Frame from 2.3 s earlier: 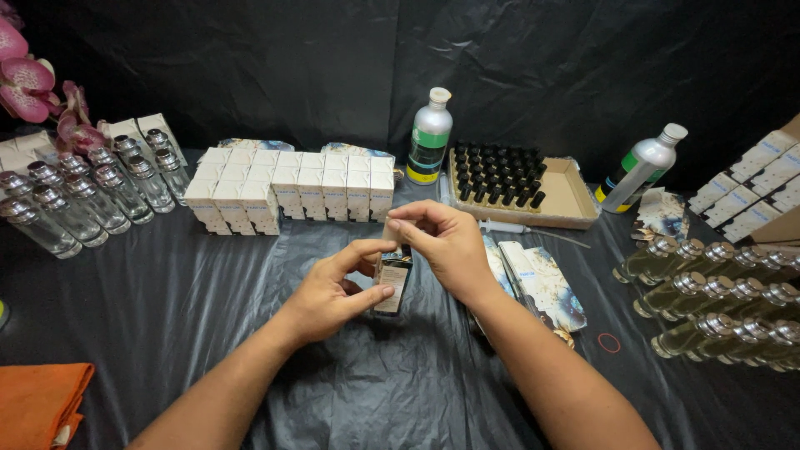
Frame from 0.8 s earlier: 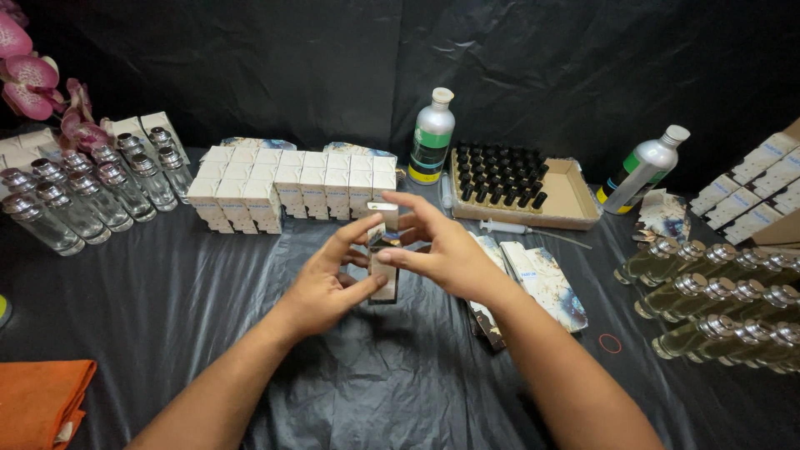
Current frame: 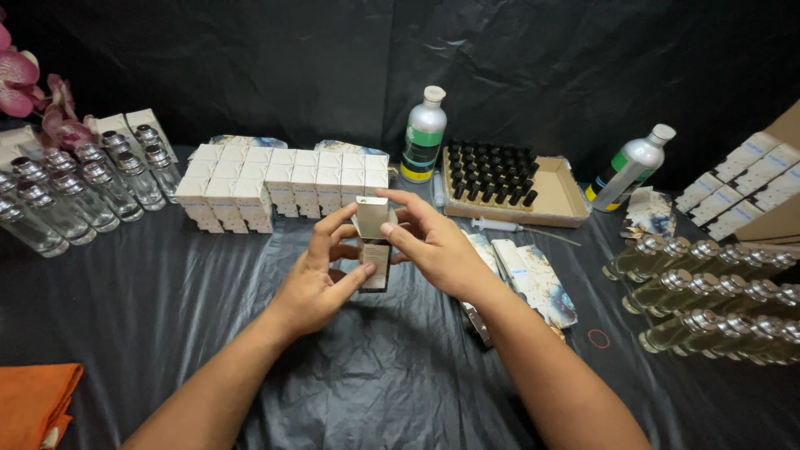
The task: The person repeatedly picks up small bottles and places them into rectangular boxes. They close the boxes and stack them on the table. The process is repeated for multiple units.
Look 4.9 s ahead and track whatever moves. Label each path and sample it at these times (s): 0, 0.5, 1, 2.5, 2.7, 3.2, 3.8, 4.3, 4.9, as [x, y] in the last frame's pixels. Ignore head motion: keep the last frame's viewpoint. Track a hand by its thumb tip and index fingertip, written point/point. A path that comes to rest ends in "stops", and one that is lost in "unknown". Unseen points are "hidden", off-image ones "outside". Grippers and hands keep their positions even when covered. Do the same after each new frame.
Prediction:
small printed perfume box: [374, 256] [378, 254] [381, 255] [356, 239] [357, 241] [362, 248] [364, 249] [361, 248] [344, 228]
left hand: [369, 270]/[354, 205] [368, 268]/[348, 205] [376, 271]/[359, 213] [354, 248]/[348, 211] [352, 249]/[335, 193] [360, 253]/[356, 215] [357, 255]/[341, 209] [356, 252]/[335, 207] [341, 232]/[316, 187]
right hand: [384, 227]/[377, 193] [512, 155]/[517, 138] [534, 174]/[535, 160] [355, 219]/[365, 181] [354, 227]/[356, 209] [355, 234]/[383, 174] [372, 206]/[362, 196] [370, 215]/[360, 209] [332, 265]/[365, 218]

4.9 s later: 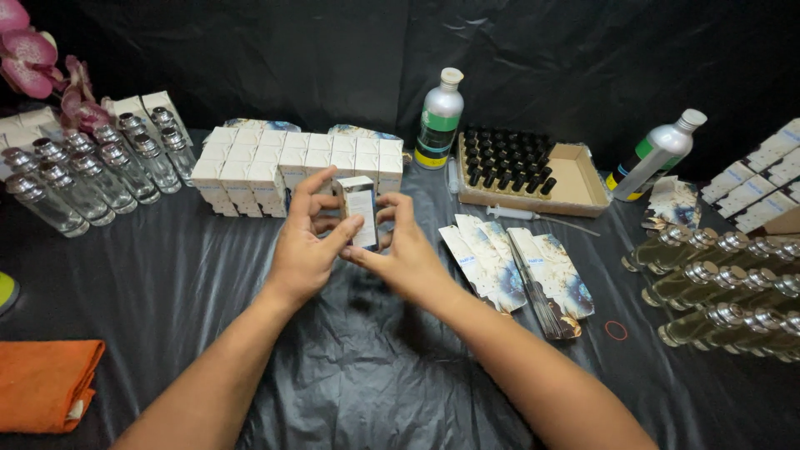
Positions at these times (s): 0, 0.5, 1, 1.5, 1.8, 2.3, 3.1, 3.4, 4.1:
small printed perfume box: [359, 214] [360, 240] [301, 203] [295, 190] [289, 185] stops
left hand: [356, 218]/[331, 171] [356, 256]/[359, 209] [296, 215]/[294, 194] [288, 196]/[286, 181] [324, 223]/[318, 218] [320, 225]/[310, 210] stops
right hand: [346, 251]/[380, 204] [380, 256]/[351, 234] [384, 239]/[376, 204] [382, 247]/[376, 215] [381, 251]/[375, 219] [379, 256]/[373, 227] stops

